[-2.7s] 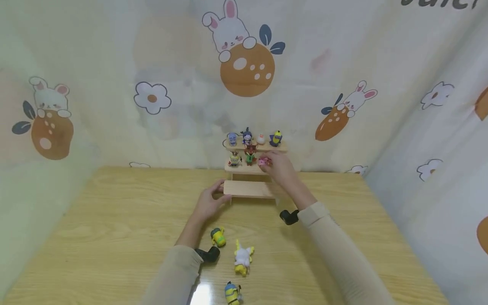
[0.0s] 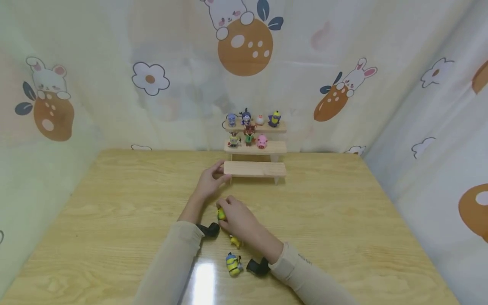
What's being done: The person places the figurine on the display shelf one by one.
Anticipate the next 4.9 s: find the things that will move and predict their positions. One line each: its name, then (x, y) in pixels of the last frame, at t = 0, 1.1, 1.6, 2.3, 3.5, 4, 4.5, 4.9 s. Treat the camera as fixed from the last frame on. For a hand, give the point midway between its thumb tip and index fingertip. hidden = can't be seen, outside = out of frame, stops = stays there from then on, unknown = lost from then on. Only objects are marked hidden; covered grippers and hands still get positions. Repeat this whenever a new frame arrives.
green and yellow minion figurine: (222, 213) (246, 198) (257, 195) (261, 194) (269, 176) (277, 159) (276, 148) (276, 144)
right hand: (227, 211) (252, 195) (263, 193) (268, 191) (276, 173) (285, 155) (284, 142) (282, 140)

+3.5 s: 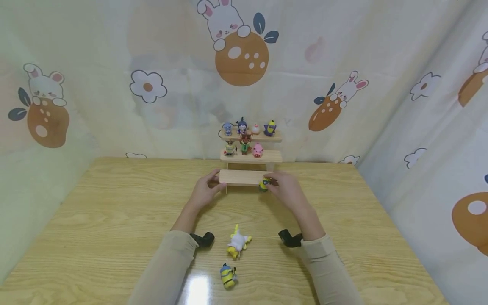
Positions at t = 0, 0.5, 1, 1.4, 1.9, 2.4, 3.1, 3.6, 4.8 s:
green and yellow minion figurine: (265, 184) (272, 167) (272, 155) (271, 152) stops
right hand: (272, 180) (280, 163) (279, 150) (278, 148) (278, 146) (278, 145) (276, 155) (254, 181) (228, 276)

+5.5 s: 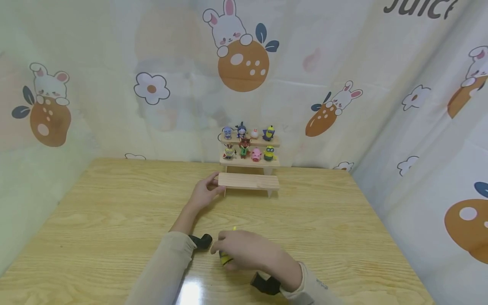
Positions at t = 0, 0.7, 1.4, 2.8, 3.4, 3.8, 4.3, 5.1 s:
blue and yellow minion figurine: (225, 257) (248, 194) (243, 192) (229, 173) stops
right hand: (228, 257) (253, 190) (249, 191) (238, 169) (238, 168) (238, 168) (240, 167) (242, 233)

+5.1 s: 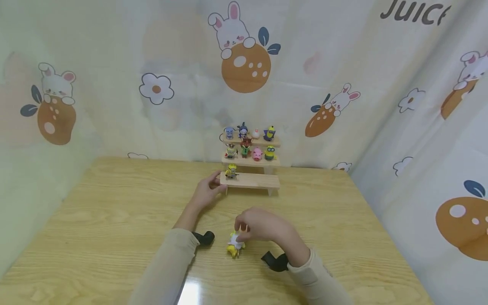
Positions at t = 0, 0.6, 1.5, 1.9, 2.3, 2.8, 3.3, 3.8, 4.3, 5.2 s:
white and yellow Pikachu figurine: (236, 243) (233, 240) (245, 208) (246, 207) (247, 206) (245, 206) (247, 206) (250, 191) (246, 174) (246, 171)
right hand: (244, 230) (236, 237) (250, 202) (252, 205) (254, 206) (253, 202) (255, 204) (258, 188) (256, 172) (255, 168)

